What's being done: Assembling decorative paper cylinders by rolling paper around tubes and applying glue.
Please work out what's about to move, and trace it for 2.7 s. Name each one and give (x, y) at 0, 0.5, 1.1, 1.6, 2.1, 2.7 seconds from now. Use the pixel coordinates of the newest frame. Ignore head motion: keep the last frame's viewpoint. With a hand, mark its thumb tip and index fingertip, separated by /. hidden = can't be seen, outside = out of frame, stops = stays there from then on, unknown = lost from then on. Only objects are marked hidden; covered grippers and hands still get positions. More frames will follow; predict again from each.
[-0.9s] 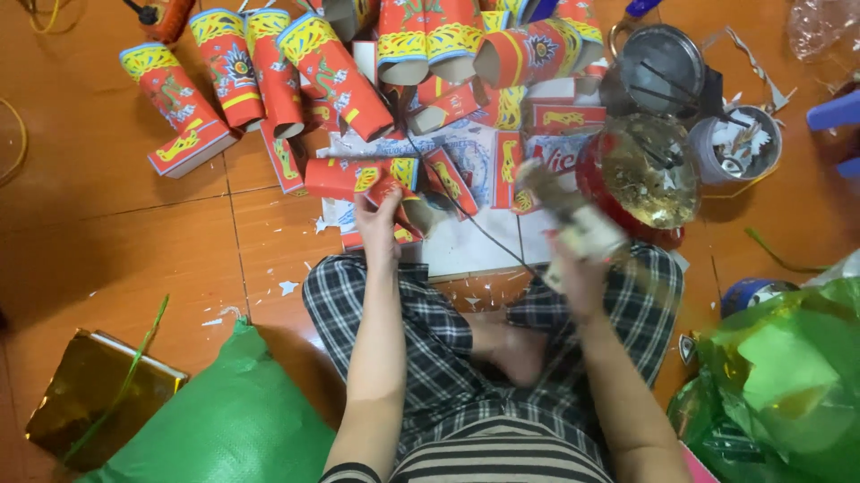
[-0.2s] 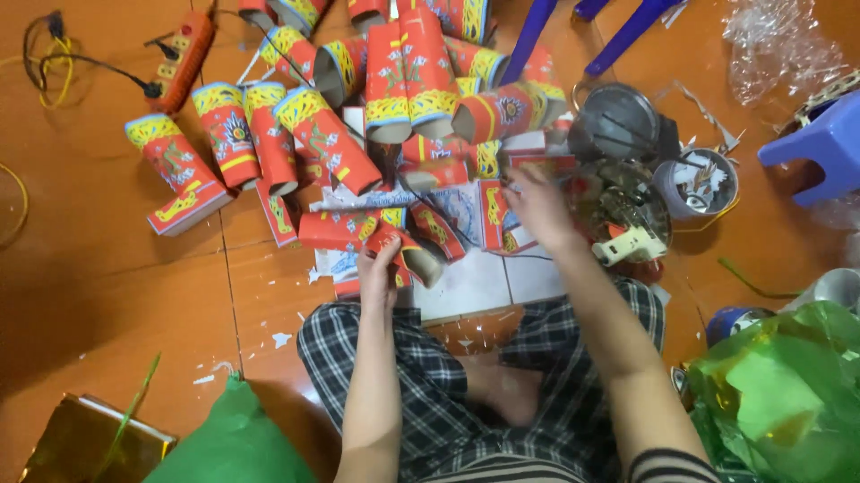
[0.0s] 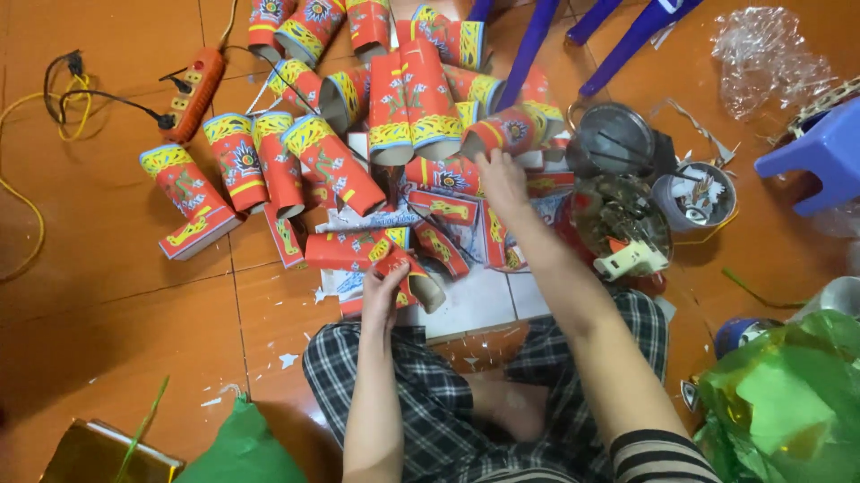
red and yellow paper boot foot piece: (407, 275) (426, 297) (435, 313) (416, 264) (425, 257) (430, 265)
red decorated paper cylinder: (508, 131) (483, 222) (509, 309) (490, 314) (480, 316) (480, 314)
left hand: (410, 269)/(400, 257) (420, 295)/(419, 265) (436, 321)/(443, 288) (422, 258)/(410, 246) (446, 270)/(425, 248) (452, 275)/(424, 250)
right hand: (482, 168)/(477, 159) (454, 301)/(457, 299) (496, 333)/(478, 273) (481, 329)/(481, 285) (475, 323)/(473, 294) (478, 320)/(489, 279)

